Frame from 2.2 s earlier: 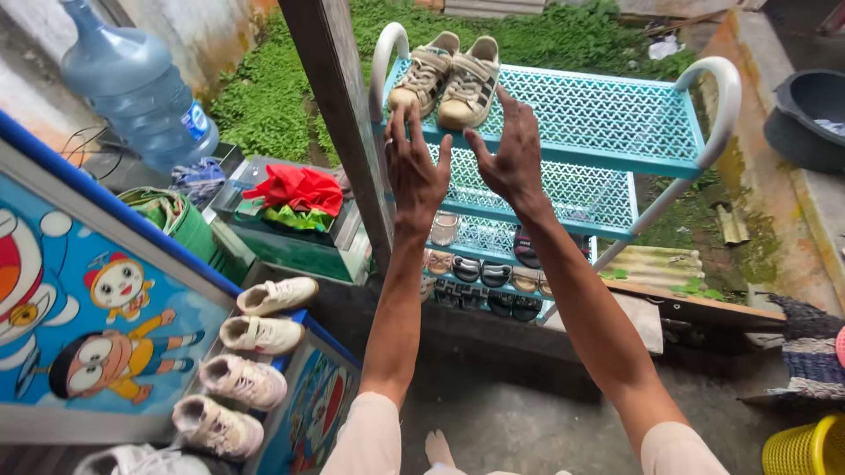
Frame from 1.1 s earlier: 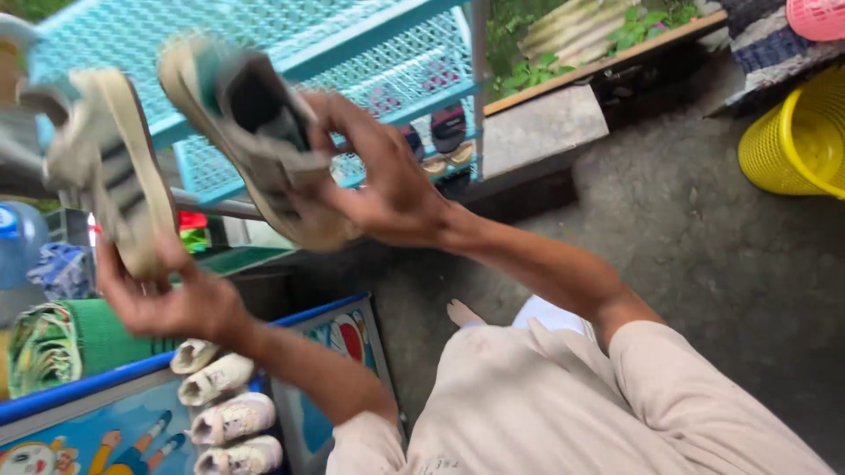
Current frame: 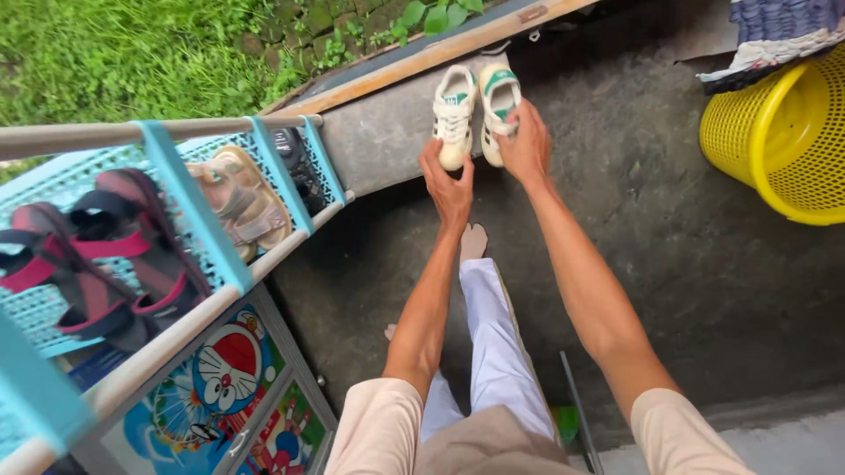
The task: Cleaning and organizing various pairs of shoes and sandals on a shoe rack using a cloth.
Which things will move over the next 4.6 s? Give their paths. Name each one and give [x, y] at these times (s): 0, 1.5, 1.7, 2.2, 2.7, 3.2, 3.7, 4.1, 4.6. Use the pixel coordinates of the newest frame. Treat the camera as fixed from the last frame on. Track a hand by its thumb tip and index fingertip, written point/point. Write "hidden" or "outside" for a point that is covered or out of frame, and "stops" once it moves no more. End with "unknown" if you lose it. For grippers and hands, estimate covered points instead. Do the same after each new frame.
cream sneaker with black stripes: [454, 116] [482, 94] stops
cream sneaker with black stripes: [499, 112] [520, 86] stops
black sandal with pink straps: [69, 274] [114, 209] [117, 215] [253, 370] [432, 230] [403, 119] [422, 109] stops
black sandal with pink straps: [143, 244] [189, 179] [207, 178] [303, 340] [470, 211] [440, 99] [461, 89] stops
silver flat shoe: [5, 284] [5, 284] [5, 284] [5, 284] [5, 284] [5, 284] [5, 284] [5, 284] [9, 238]
silver flat shoe: [56, 250] [56, 250] [56, 250] [56, 250] [56, 250] [56, 250] [56, 250] [56, 250] [74, 199]
left hand: [465, 157]/[439, 143] [174, 289]/[77, 279] [165, 304]/[99, 291] [278, 466]/[232, 458] [460, 280]/[434, 255] [435, 170]/[412, 141] [440, 220]/[427, 199] [235, 355]/[229, 345] outside
right hand: [495, 135]/[514, 120] [157, 318]/[111, 284] [187, 303]/[139, 277] [324, 465]/[273, 455] [480, 277]/[469, 248] [451, 147]/[440, 127] [450, 219]/[438, 200] [308, 353]/[278, 332] outside

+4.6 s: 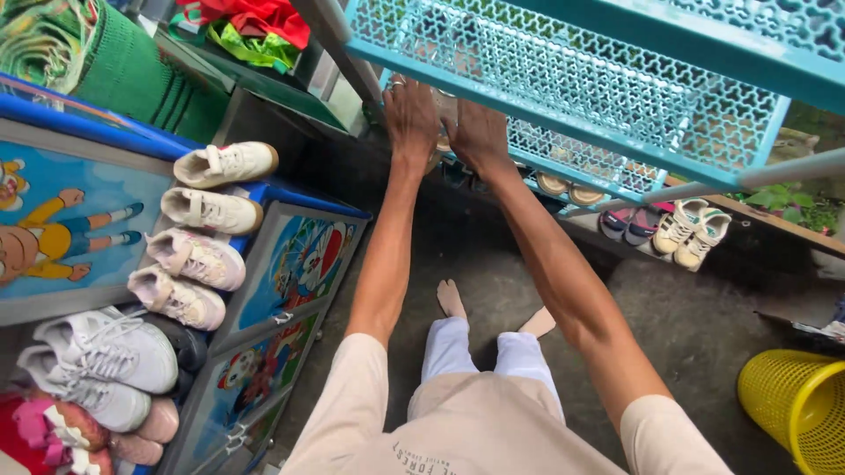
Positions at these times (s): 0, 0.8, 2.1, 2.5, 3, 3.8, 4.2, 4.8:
silver flat shoe: [412, 79] [512, 279] [609, 211] [634, 221] stops
silver flat shoe: [456, 92] [536, 287] [633, 216] [659, 225] stops
pink sandal with bow: [409, 139] [409, 139] [409, 139] [409, 139] [409, 139] [391, 132] [394, 136] [407, 171]
pink sandal with bow: [437, 151] [437, 151] [437, 151] [437, 151] [437, 151] [430, 148] [431, 153] [432, 175]
left hand: [428, 97]/[423, 75] [550, 302]/[545, 285] [651, 249]/[656, 228] [587, 259]/[589, 241] [433, 185]/[425, 166] [412, 144]/[406, 131] [400, 157]/[389, 139] [411, 200]/[402, 188]
right hand: [441, 116]/[456, 75] [566, 304]/[570, 297] [654, 253]/[660, 229] [612, 274]/[621, 251] [461, 196]/[463, 175] [435, 155]/[433, 145] [436, 160]/[436, 148] [444, 195]/[442, 179]

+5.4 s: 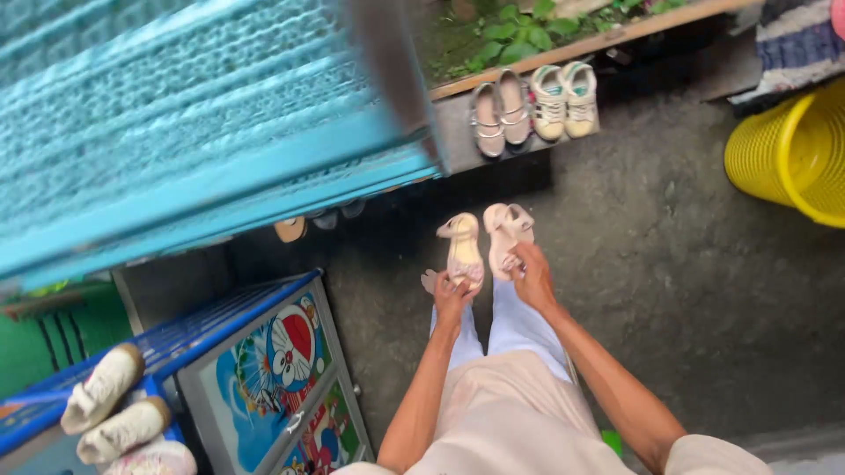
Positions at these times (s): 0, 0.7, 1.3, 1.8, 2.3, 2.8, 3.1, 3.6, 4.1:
pink sandal with bow: [462, 251] [556, 97] [548, 110] stops
pink sandal with bow: [507, 239] [596, 85] [588, 93] stops
black sandal with grey straps: [322, 195] [322, 195] [322, 195] [322, 195] [320, 194] [319, 244] [420, 263] [493, 116] [480, 105]
black sandal with grey straps: [358, 185] [358, 185] [358, 185] [358, 185] [364, 184] [353, 218] [478, 236] [550, 100] [528, 82]
left hand: [465, 284]/[451, 271] [561, 129]/[544, 123] [496, 214]/[495, 205] [333, 227]/[334, 226] [300, 207]/[301, 206] [327, 295]/[326, 289] [427, 300]/[419, 295] [507, 157]/[496, 153] [500, 136]/[483, 138]
right hand: [511, 268]/[511, 254] [618, 98]/[611, 85] [545, 165]/[540, 145] [354, 225]/[345, 204] [315, 172]/[324, 165] [341, 247]/[337, 233] [485, 244]/[486, 229] [582, 101]/[585, 84] [548, 89]/[544, 68]

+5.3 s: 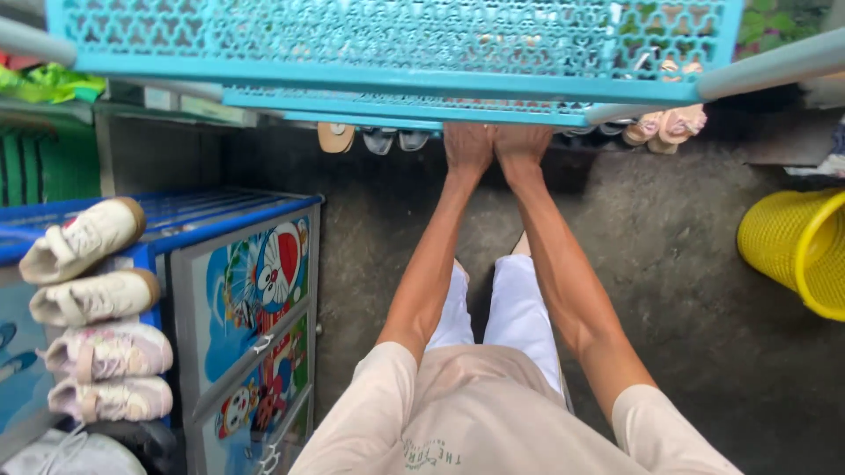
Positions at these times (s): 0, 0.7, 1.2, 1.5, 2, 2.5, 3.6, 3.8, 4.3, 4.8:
beige velcro sandal: [470, 112] [515, 248] [649, 95] [657, 89] [676, 111] stops
beige velcro sandal: [523, 112] [573, 237] [693, 93] [699, 91] [715, 111] stops
black slide with silver buckle: [378, 140] [378, 140] [378, 140] [378, 140] [378, 140] [378, 140] [364, 176] [384, 190] [605, 197] [621, 85]
black slide with silver buckle: [413, 139] [413, 139] [413, 139] [413, 139] [413, 139] [413, 139] [399, 161] [414, 175] [659, 193] [688, 65]
left hand: [490, 115]/[475, 93] [533, 278]/[529, 256] [668, 133]/[674, 110] [665, 130]/[677, 101] [563, 226]/[558, 204] [389, 218]/[374, 208] [364, 202]/[358, 193] [376, 206]/[378, 201] [537, 204]/[540, 201] [556, 164]/[557, 165]
right hand: [500, 100]/[513, 86] [579, 269]/[586, 253] [706, 130]/[714, 108] [698, 132]/[705, 106] [646, 158]/[650, 145] [440, 212]/[438, 194] [375, 179]/[377, 167] [397, 215]/[400, 206] [625, 223]/[637, 214] [656, 105]/[666, 93]

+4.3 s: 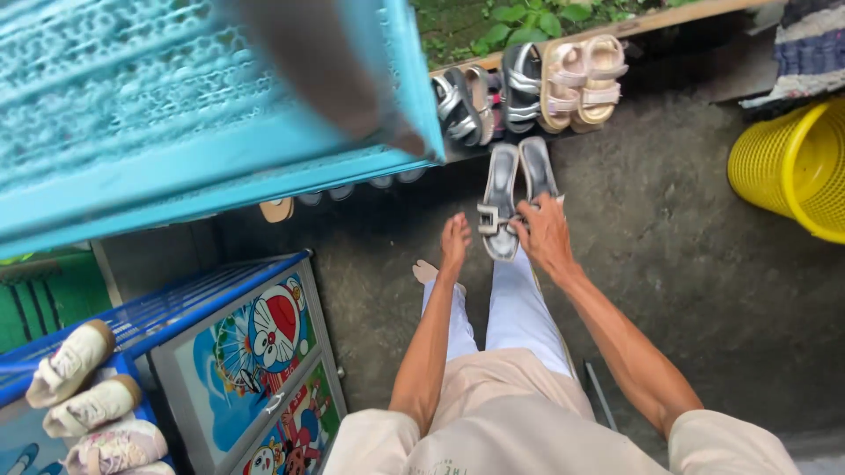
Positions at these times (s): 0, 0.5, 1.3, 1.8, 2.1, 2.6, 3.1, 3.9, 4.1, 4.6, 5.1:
black slide with silver buckle: [499, 202] [488, 94] [488, 124] stops
black slide with silver buckle: [541, 187] [537, 62] [532, 106] stops
black slide with patterned straps: [369, 176] [369, 176] [369, 176] [369, 176] [369, 176] [369, 176] [355, 205] [516, 178] [547, 103] [540, 89] [508, 161]
black slide with patterned straps: [395, 169] [395, 169] [395, 169] [395, 169] [395, 169] [399, 168] [407, 183] [554, 169] [592, 88] [581, 72] [553, 141]
left hand: [457, 218]/[464, 214] [469, 176]/[476, 175] [483, 221]/[482, 219] [387, 239]/[385, 238] [337, 242]/[340, 239] [334, 229]/[327, 221] [348, 218]/[335, 202] [504, 200]/[491, 175] [544, 137]/[528, 106] [537, 133]/[524, 107] [468, 232]/[453, 217]
right hand: [511, 225]/[519, 214] [511, 108]/[514, 94] [500, 137]/[498, 118] [385, 219]/[373, 199] [345, 192]/[353, 179] [369, 158]/[375, 147] [393, 187]/[401, 183] [533, 196]/[535, 182] [563, 131]/[567, 114] [554, 119]/[561, 81] [472, 206]/[473, 182]

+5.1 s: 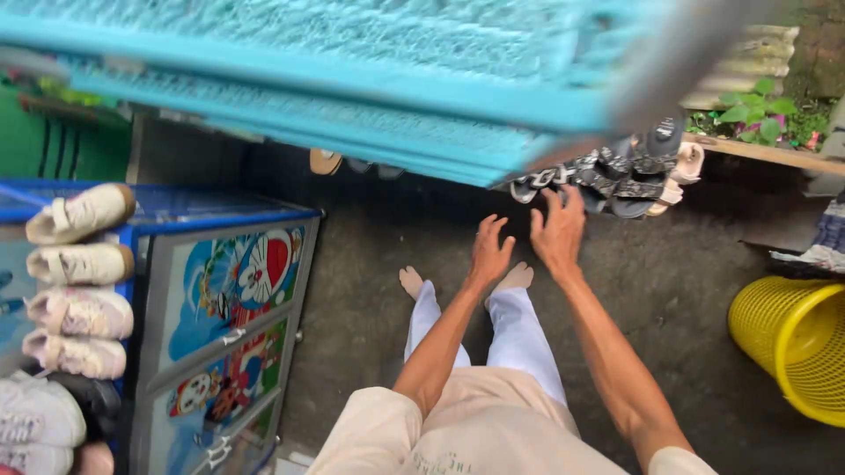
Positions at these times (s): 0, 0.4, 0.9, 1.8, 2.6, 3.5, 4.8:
grey sandal with thin silver straps: [372, 123] [372, 123] [370, 145] [580, 175] [647, 135] [624, 194] [624, 194]
grey sandal with thin silver straps: [407, 131] [407, 131] [408, 157] [627, 200] [704, 147] [664, 197] [664, 197]
tan sandal with white straps: [325, 161] [325, 161] [325, 161] [325, 161] [325, 161] [325, 161] [374, 215]
left hand: [512, 239]/[503, 218] [400, 190]/[392, 183] [380, 156]/[384, 156] [554, 234]/[555, 225] [631, 190]/[629, 191] [496, 250]/[497, 257] [385, 231]/[391, 228]
right hand: [535, 212]/[549, 190] [417, 169]/[426, 166] [416, 155]/[417, 160] [607, 255]/[605, 260] [692, 199]/[684, 196] [608, 241]/[600, 240] [401, 253]/[400, 254]

